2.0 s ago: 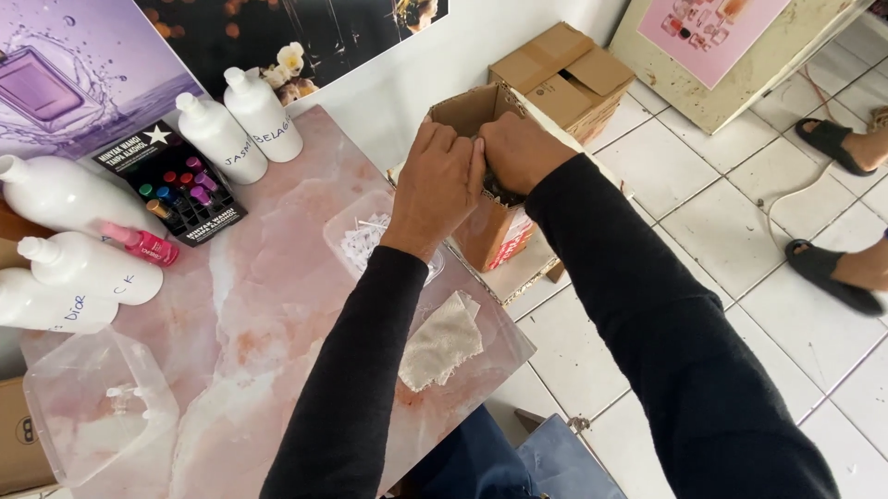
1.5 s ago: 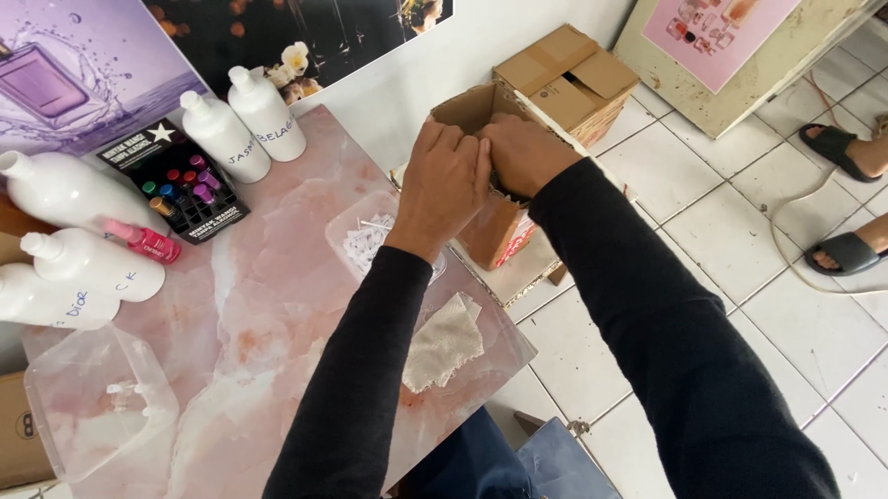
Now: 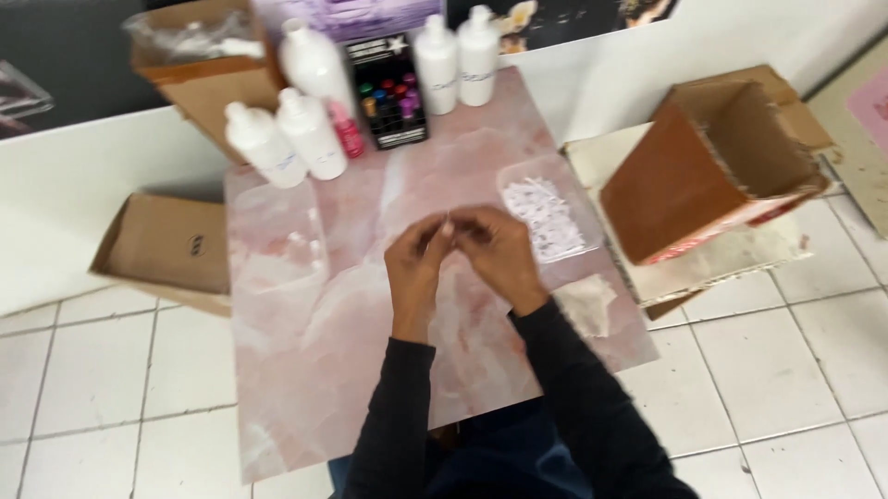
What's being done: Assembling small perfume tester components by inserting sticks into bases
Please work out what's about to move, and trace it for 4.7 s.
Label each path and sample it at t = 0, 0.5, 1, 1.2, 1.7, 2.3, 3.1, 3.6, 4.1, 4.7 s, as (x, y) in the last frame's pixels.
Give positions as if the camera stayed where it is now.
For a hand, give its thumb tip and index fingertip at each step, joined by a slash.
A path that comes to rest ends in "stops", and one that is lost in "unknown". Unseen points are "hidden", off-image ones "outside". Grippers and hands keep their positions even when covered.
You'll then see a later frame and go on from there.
beige wiping cloth: (588, 305) (588, 305) (588, 305) (588, 305) (569, 302) (451, 318) (424, 297) (425, 286) (414, 286) (422, 299)
small clear tester vial: (448, 229) (409, 281) (403, 282) (403, 279) (405, 276) (399, 278) (395, 276) (389, 279) (396, 279) (403, 275)
left hand: (452, 224)/(446, 215) (413, 281)/(408, 269) (410, 281)/(406, 269) (411, 280)/(407, 267) (411, 278)/(405, 262) (406, 282)/(402, 263) (408, 279)/(398, 259) (399, 279)/(389, 255) (404, 281)/(393, 264) (413, 279)/(403, 260)
right hand: (458, 231)/(450, 213) (418, 282)/(407, 270) (450, 276)/(450, 263) (481, 283)/(488, 265) (532, 335)/(562, 310) (459, 294)/(456, 294) (423, 267)/(423, 261) (437, 271)/(440, 271) (409, 274)/(415, 281) (424, 282)/(419, 284)

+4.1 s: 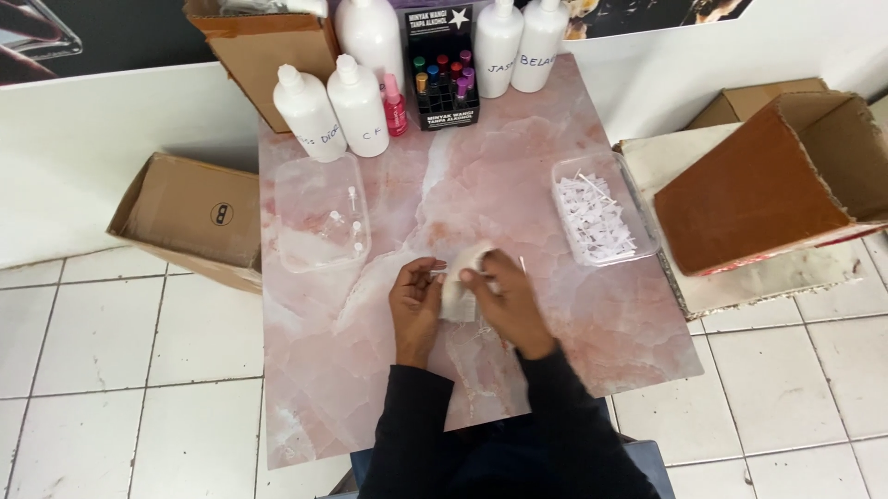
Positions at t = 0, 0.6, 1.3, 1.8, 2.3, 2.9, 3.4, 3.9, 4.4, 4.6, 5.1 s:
left hand: (443, 276)/(433, 257) (453, 275)/(444, 254) (457, 280)/(447, 264) (452, 282)/(437, 251) (456, 281)/(457, 265) (450, 282)/(436, 260) (447, 277)/(446, 263) (454, 277)/(443, 260) (453, 285)/(438, 259) (452, 282)/(440, 261) (452, 280)/(449, 262)

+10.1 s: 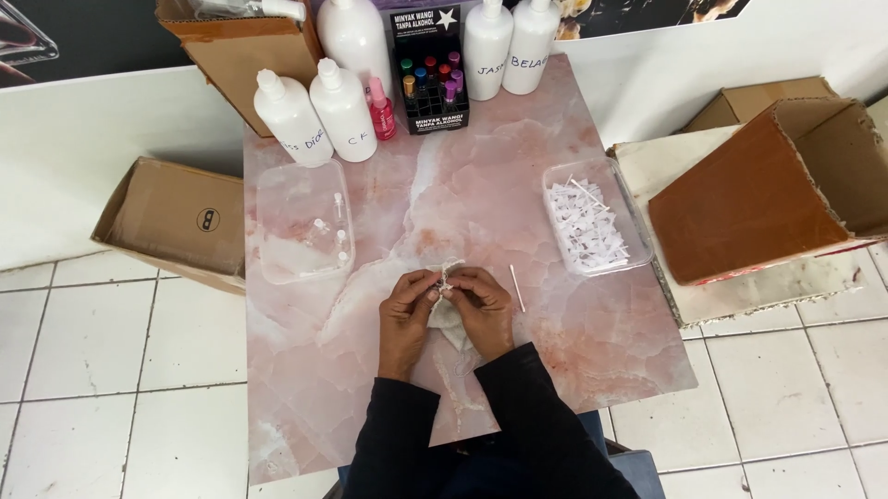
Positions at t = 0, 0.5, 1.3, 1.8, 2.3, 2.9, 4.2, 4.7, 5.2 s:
beige wiping cloth: (447, 305) (452, 311) (449, 313) (450, 294) (455, 299) (479, 293) (442, 295) (449, 294) (441, 296)
right hand: (440, 287)/(444, 280) (449, 282)/(447, 275) (440, 289)/(440, 280) (433, 297)/(444, 272) (438, 291)/(444, 280) (480, 266)/(469, 261) (443, 278)/(440, 270) (452, 279)/(447, 281) (441, 292)/(436, 273)

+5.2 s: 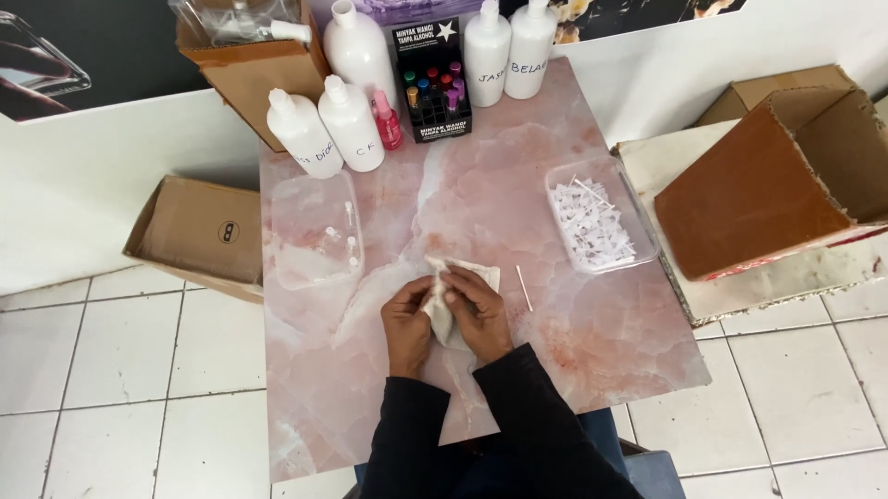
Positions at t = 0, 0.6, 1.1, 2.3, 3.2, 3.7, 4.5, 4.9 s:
left hand: (440, 291)/(436, 279) (441, 292)/(438, 283) (425, 284)/(425, 277) (430, 286)/(431, 281) (440, 291)/(441, 284) (440, 293)/(438, 289) (445, 293)/(448, 276) (453, 303)/(454, 286)
right hand: (446, 292)/(441, 274) (447, 296)/(443, 289) (456, 289)/(465, 281) (431, 313)/(445, 273) (453, 298)/(450, 282) (446, 298)/(445, 281) (450, 293)/(447, 285) (460, 288)/(454, 280)

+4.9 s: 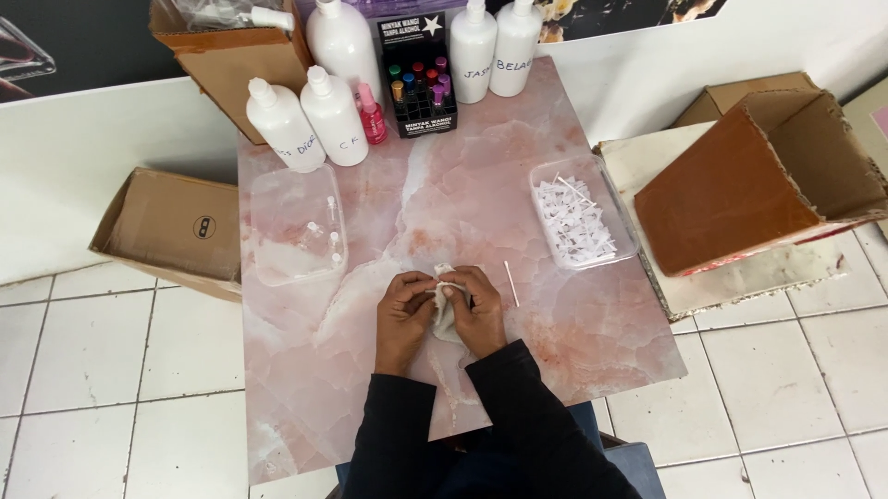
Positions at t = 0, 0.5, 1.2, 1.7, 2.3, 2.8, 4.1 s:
beige wiping cloth: (445, 305) (441, 302) (430, 293) (441, 291) (446, 293) (443, 307) (465, 278)
small clear tester vial: hidden hidden (407, 291) hidden hidden hidden (425, 283)
left hand: (438, 299)/(439, 282) (439, 293)/(438, 280) (420, 292)/(415, 279) (423, 280)/(437, 289) (428, 279)/(440, 293) (416, 281)/(424, 290) (441, 289)/(428, 275)
right hand: (446, 284)/(440, 277) (443, 279)/(453, 279) (425, 302)/(427, 278) (436, 292)/(435, 275) (432, 291)/(427, 280) (437, 306)/(436, 284) (474, 273)/(460, 266)

